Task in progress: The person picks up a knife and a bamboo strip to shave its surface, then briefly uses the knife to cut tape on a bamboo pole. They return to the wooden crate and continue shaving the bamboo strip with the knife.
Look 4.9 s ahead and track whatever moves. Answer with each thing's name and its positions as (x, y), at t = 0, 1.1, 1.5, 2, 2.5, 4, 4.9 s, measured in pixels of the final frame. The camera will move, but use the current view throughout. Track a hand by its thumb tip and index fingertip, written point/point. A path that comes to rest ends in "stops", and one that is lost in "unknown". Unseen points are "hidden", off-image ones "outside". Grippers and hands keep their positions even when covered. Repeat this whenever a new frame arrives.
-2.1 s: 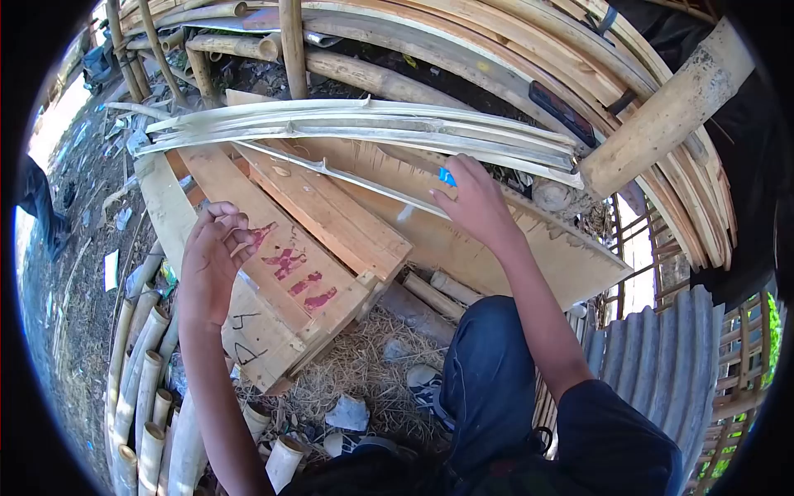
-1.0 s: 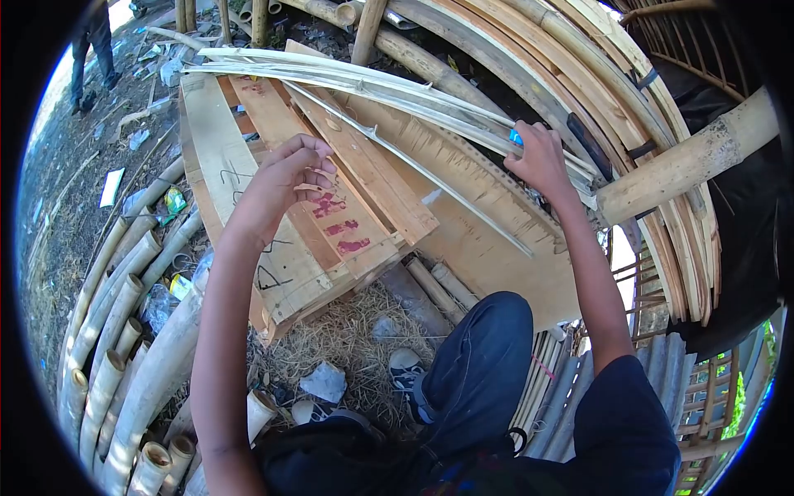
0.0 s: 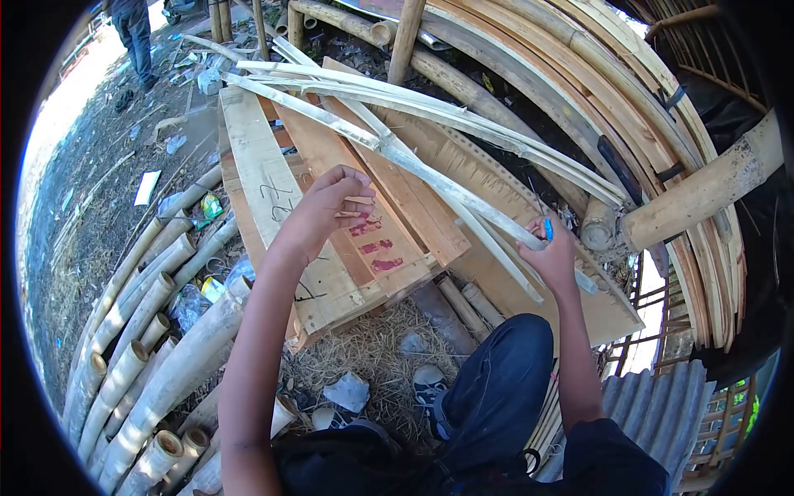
knife with blue handle: (546, 221) (458, 255) (456, 204) (580, 174) (575, 125) (434, 220) (444, 213)
long pale bamboo strip: (416, 167) (312, 175) (287, 179) (465, 74) (438, 98) hidden hidden
left hand: (360, 182)/(366, 180) (334, 356)/(317, 321) (271, 317)/(265, 304) (276, 257)/(258, 239) (289, 256)/(271, 242) (443, 265)/(443, 266) (451, 265)/(452, 264)
right hand: (520, 243)/(537, 230) (407, 291)/(440, 282) (428, 239)/(451, 223) (548, 190)/(559, 184) (566, 152)/(573, 145) (513, 164)/(498, 108) (515, 157)/(492, 112)

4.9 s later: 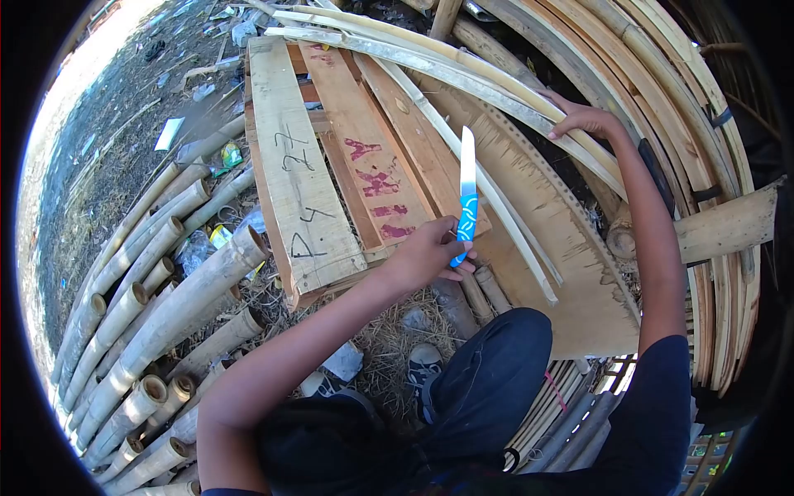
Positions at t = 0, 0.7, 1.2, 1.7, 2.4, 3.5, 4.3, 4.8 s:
knife with blue handle: (468, 186) (470, 200) (465, 202) (445, 188) (430, 191) (461, 216) (246, 145) (246, 145)
bundle of bamboo strips: (478, 77) (476, 80) (479, 72) (491, 57) (467, 132) (378, 48) stops
left hand: (467, 243)/(468, 242) (469, 252)/(468, 255) (465, 254)/(463, 256) (447, 242)/(447, 245) (437, 243)/(439, 241) (454, 266)/(459, 265) (281, 194)/(268, 184) (277, 190)/(268, 187)
right hand: (551, 141)/(533, 91) (547, 140)/(543, 99) (550, 122)/(546, 84) (562, 107)/(559, 71) (505, 194)/(519, 166) (458, 265)/(448, 260) (450, 146)/(443, 160) (458, 153)/(446, 161)

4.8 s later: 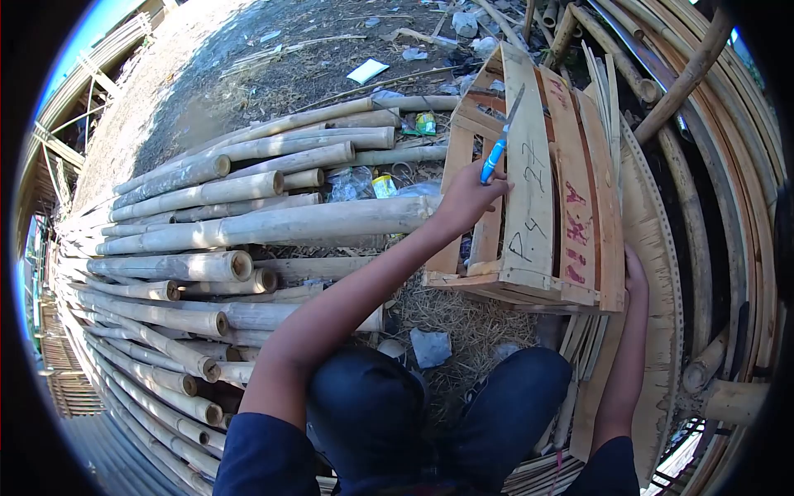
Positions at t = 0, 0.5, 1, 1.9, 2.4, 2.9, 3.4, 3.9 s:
knife with blue handle: (502, 136) (392, 166) (395, 200) (303, 223) (297, 225) (349, 284) (364, 299) (337, 276)
thick bamboo pole: (254, 227) (244, 232) (249, 222) (183, 234) (206, 233) (218, 237) stops
left hand: (512, 189)/(500, 180) (391, 205)/(372, 185) (371, 237)/(366, 207) (283, 255)/(286, 222) (282, 252)/(285, 221) (343, 318)/(330, 290) (344, 333)/(342, 296) (341, 309)/(334, 288)
right hand: (621, 238)/(607, 239) (426, 196)/(431, 193) (452, 194)/(442, 197) (357, 216)/(348, 213) (349, 214)/(343, 212) (400, 276)/(389, 281) (379, 293)/(365, 290) (357, 294)/(362, 291)

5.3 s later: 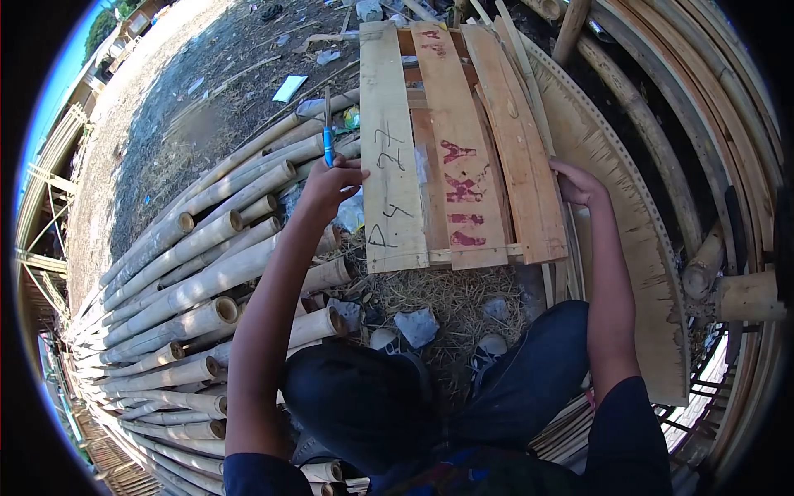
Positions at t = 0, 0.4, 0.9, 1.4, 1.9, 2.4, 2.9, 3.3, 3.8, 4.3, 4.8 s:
knife with blue handle: (328, 128) (293, 169) (283, 183) (283, 158) (320, 104) (315, 117) (303, 118) (259, 122) (284, 155) (307, 164) (294, 161)
slatted wooden crate: (457, 151) (429, 163) (424, 153) (422, 168) (425, 163) (425, 167) (420, 166) (406, 148) (408, 160) (415, 157) (410, 164)
left hand: (366, 173)/(340, 164) (330, 209)/(306, 204) (318, 218)/(297, 213) (309, 177)/(307, 191) (352, 127)/(333, 148) (350, 129)/(344, 144) (347, 134)/(338, 142) (299, 135)/(301, 143) (315, 168)/(309, 175) (325, 165)/(335, 176) (321, 165)/(330, 176)
right hand: (545, 159)/(535, 160) (522, 159)/(513, 161) (502, 107)/(500, 117) (395, 141)/(435, 148) (515, 138)/(524, 154) (499, 137)/(517, 149) (487, 149)/(509, 122) (478, 118)/(504, 87) (465, 145)/(493, 117) (467, 134)/(493, 104) (461, 143)/(486, 104)

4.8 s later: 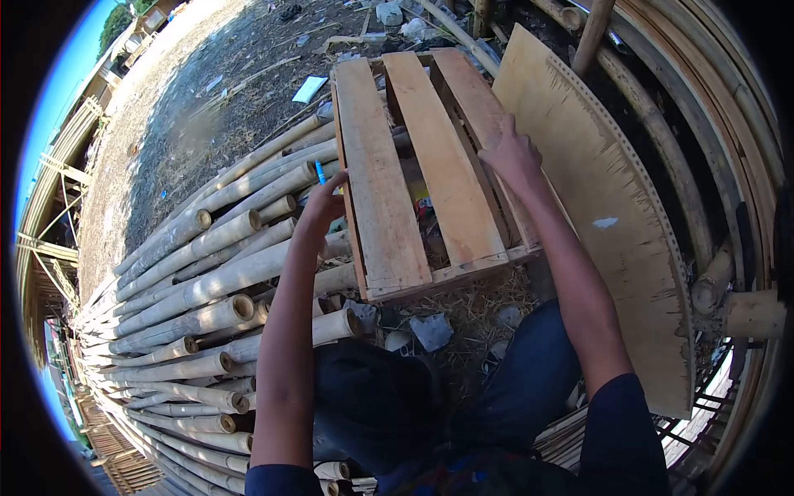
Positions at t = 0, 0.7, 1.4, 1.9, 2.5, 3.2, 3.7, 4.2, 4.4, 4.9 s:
knife with blue handle: (318, 165) (399, 64) (521, 111) (504, 136) (445, 109) (357, 133) (397, 136) (453, 151) (466, 151) (440, 199)
thin bamboo strip: hidden hidden (554, 183) (549, 180) (561, 132) (410, 142) (372, 165) (398, 169) (398, 169) (414, 195)
left hand: (345, 170)/(353, 181) (414, 84)/(428, 91) (520, 135)/(518, 146) (500, 160)/(498, 168) (447, 137)/(451, 146) (365, 154)/(371, 167) (409, 159)/(412, 181) (451, 189)/(439, 192) (453, 241)/(426, 225) (442, 330)/(452, 328)
right hand: (483, 153)/(508, 115) (540, 97)/(526, 102) (570, 244)/(575, 241) (569, 244)/(573, 241) (576, 186)/(576, 196) (425, 186)/(446, 164) (442, 152)/(442, 159) (442, 164)/(433, 174) (457, 156)/(448, 161) (443, 213)/(452, 224)

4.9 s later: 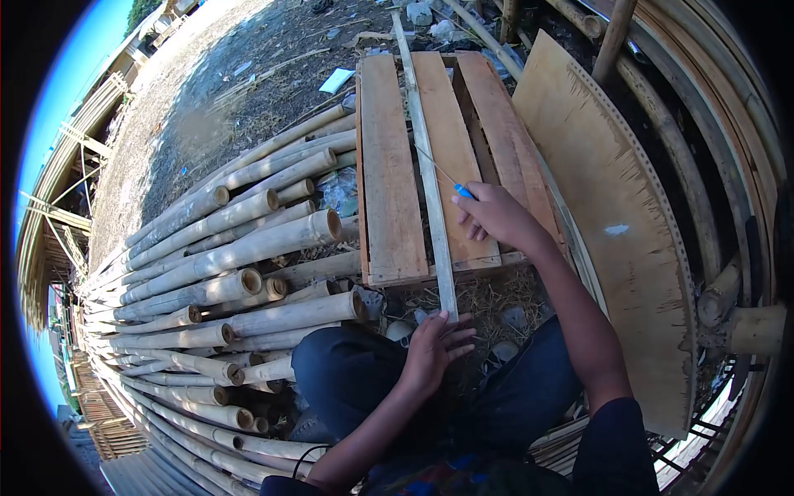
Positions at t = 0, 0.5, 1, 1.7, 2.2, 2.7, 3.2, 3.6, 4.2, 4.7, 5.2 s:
knife with blue handle: (454, 184) (443, 172) (417, 160) (412, 161) (419, 187) (385, 221) (431, 174) (392, 208) (379, 218) (433, 167) (436, 153)
thin bamboo strip: (428, 174) (420, 155) (391, 129) (421, 136) (425, 130) stops
left hand: (445, 313)/(455, 314) (451, 309)/(436, 318) (388, 319)/(366, 310) (357, 262)/(354, 267) (378, 243)/(363, 236) (383, 237)/(368, 247) (378, 242)/(366, 251) (374, 236)/(358, 248) (371, 246)/(358, 256) (366, 242)/(351, 255) (367, 250)/(350, 258)
right hand: (455, 197)/(464, 210) (420, 204)/(439, 202) (382, 188)/(404, 179) (383, 192)/(401, 183) (420, 198)/(436, 212) (384, 230)/(405, 242) (426, 180)/(446, 193) (389, 217)/(416, 217) (376, 228)/(405, 229) (427, 171)/(445, 188) (432, 165)/(453, 173)

